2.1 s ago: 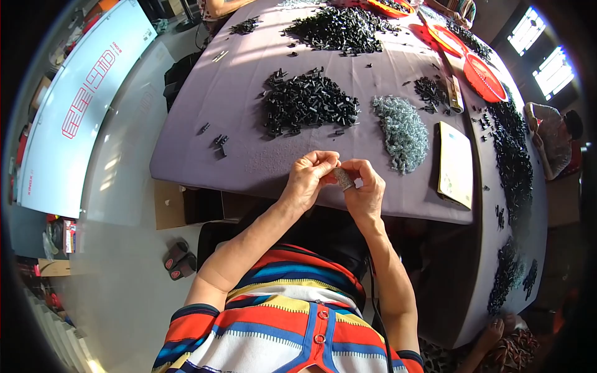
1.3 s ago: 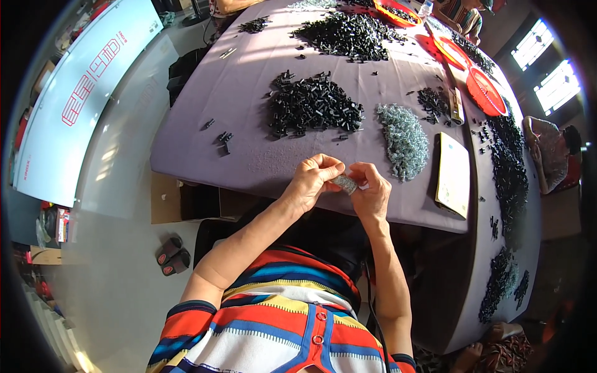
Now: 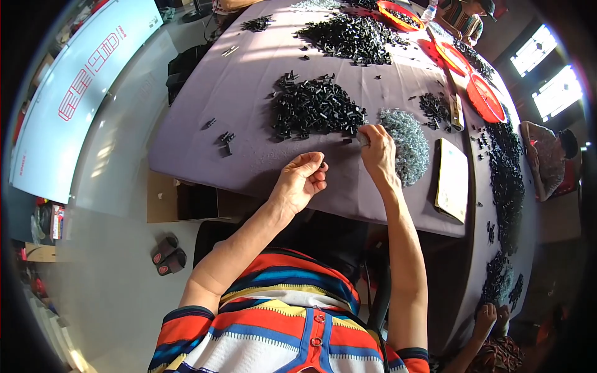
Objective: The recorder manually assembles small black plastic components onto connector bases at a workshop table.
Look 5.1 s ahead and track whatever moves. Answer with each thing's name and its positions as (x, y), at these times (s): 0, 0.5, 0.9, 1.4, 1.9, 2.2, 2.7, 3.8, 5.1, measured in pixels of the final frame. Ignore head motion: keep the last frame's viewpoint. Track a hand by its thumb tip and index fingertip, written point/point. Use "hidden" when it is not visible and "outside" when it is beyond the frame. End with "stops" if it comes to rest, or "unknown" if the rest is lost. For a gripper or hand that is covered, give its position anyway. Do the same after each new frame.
small black plastic clip piece: (323, 165) (324, 165) (327, 166) (335, 174) (334, 169) (335, 169) (335, 171) (340, 187) (336, 183)
left hand: (315, 156)/(319, 156) (318, 156)/(322, 156) (321, 157)/(324, 157) (329, 165)/(330, 164) (330, 170)/(330, 162) (330, 171)/(330, 163) (331, 175)/(332, 166) (329, 185)/(330, 169) (328, 186)/(326, 169)
right hand: (367, 139)/(361, 130) (370, 141)/(364, 123) (343, 177)/(345, 170) (337, 183)/(342, 179) (339, 186)/(344, 179) (340, 185)/(343, 180) (339, 184)/(345, 183) (330, 204)/(333, 179) (327, 194)/(330, 177)

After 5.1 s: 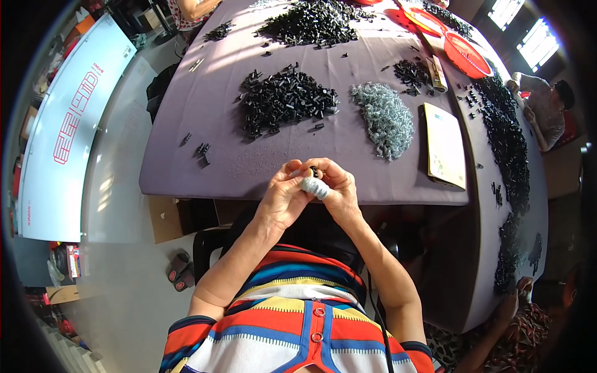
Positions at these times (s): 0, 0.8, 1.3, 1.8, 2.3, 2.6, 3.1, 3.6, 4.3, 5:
small black plastic clip piece: (314, 172) hidden hidden (212, 157) stops
small black plastic clip piece: hidden hidden hidden hidden (327, 142) (327, 154) (321, 162) (319, 166) (306, 155) (306, 156)
left hand: (303, 175)/(300, 159) (219, 157)/(216, 151) (223, 151)/(221, 146) (318, 128)/(318, 124) (325, 144)/(325, 141) (325, 155)/(328, 148) (321, 150)/(320, 152) (314, 159)/(316, 156) (299, 152)/(300, 151) (298, 154)/(301, 152)
right hand: (303, 184)/(305, 166) (387, 160)/(381, 152) (386, 161)/(382, 152) (354, 156)/(356, 150) (351, 161)/(348, 150) (342, 165)/(338, 153) (331, 169)/(330, 159) (333, 169)/(334, 161) (329, 128)/(329, 123) (331, 132)/(323, 125)

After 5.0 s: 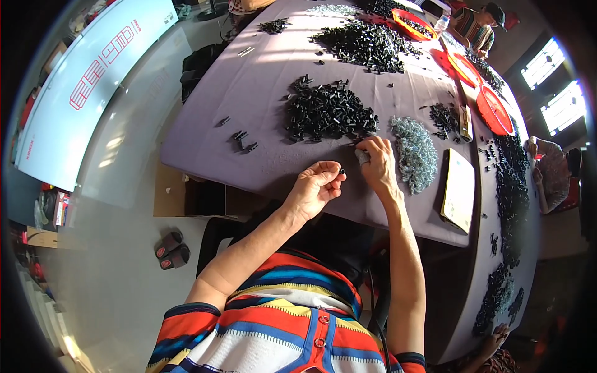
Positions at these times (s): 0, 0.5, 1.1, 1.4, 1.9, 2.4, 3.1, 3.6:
small black plastic clip piece: (341, 172) (341, 174) (341, 174) (347, 179) (353, 182) stops
left hand: (334, 168)/(337, 167) (334, 169)/(336, 167) (336, 172)/(338, 167) (341, 175)/(345, 170) (348, 179)/(351, 171) (347, 180)/(350, 173) (346, 183)/(350, 172) (348, 186)/(350, 176)
right hand: (365, 155)/(360, 146) (357, 138)/(358, 134) (367, 159)/(362, 149) (357, 192)/(359, 182) (359, 195)/(362, 185) (359, 196)/(362, 187) stops

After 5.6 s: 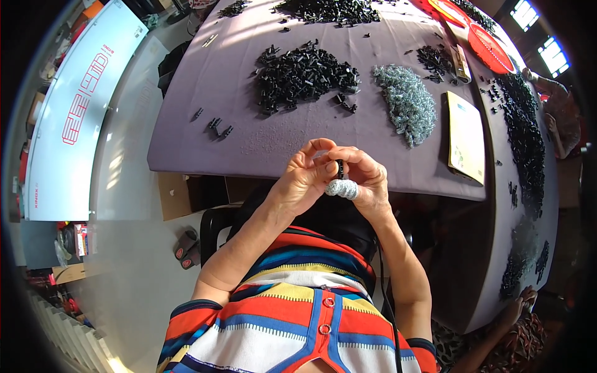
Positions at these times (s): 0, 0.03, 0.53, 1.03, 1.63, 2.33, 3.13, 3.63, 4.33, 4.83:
handful of assembled black clips: (214, 125) (214, 125) (214, 125) (214, 125) (214, 125) (214, 125) (194, 118) (193, 125) hidden hidden
left hand: (332, 165)/(333, 143) (331, 165)/(333, 143) (330, 165)/(337, 143) (331, 164)/(335, 143) (332, 163)/(334, 142) (238, 132)/(234, 127) (213, 112)/(205, 115) (199, 123)/(196, 121) (177, 180)/(180, 184) (176, 174)/(182, 175)
right hand: (329, 190)/(331, 154) (328, 191)/(331, 155) (328, 185)/(332, 154) (326, 183)/(332, 155) (335, 168)/(335, 152) (344, 160)/(342, 148) (350, 163)/(341, 150) (349, 163)/(341, 151) (356, 163)/(346, 150) (346, 168)/(336, 155)

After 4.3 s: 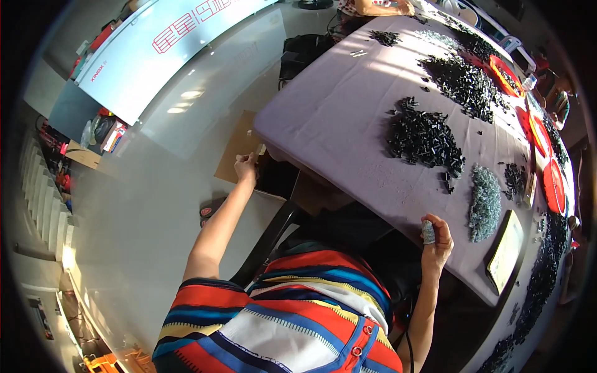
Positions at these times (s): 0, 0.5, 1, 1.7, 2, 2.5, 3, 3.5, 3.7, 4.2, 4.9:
small black plastic clip piece: hidden hidden hidden hidden hidden (431, 194) (425, 195) (422, 191) (422, 192) (423, 203) (423, 204)
left hand: (252, 150)/(253, 155) (253, 144)/(257, 149) (233, 113)/(237, 114) (416, 201)/(414, 199) (415, 203)/(414, 200) (432, 192)/(430, 195) (423, 191)/(425, 192) (418, 186)/(422, 187) (417, 190)/(422, 187) (423, 199)/(427, 197) (422, 197)/(424, 197)
right hand: (429, 230)/(429, 217) (421, 230)/(421, 217) (469, 238)/(471, 228) (461, 221)/(462, 213) (444, 193)/(452, 182) (431, 206)/(438, 195) (466, 194)/(466, 184) (458, 182)/(458, 174) (458, 195)/(459, 182) (435, 225)/(434, 204) (428, 216)/(432, 208)

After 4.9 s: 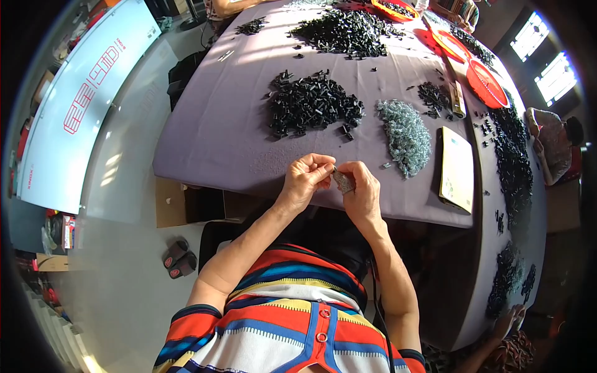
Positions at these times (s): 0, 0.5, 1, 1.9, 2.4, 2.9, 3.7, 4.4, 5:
small black plastic clip piece: (333, 169) (332, 172) (330, 173) (332, 171) (314, 158) (313, 162) (318, 165) (313, 162) (313, 161)
left hand: (329, 163)/(332, 162) (328, 164)/(332, 163) (328, 165)/(333, 163) (331, 165)/(336, 164) (308, 153)/(312, 150) (307, 155)/(310, 151) (314, 159)/(318, 158) (308, 156)/(313, 155) (307, 156)/(312, 154)
right hand: (345, 178)/(344, 169) (346, 183)/(345, 170) (347, 181)/(344, 171) (345, 177)/(350, 167) (375, 162)/(369, 150) (335, 161)/(333, 155) (325, 173)/(325, 165) (365, 135)/(361, 121) (353, 166)/(341, 149)

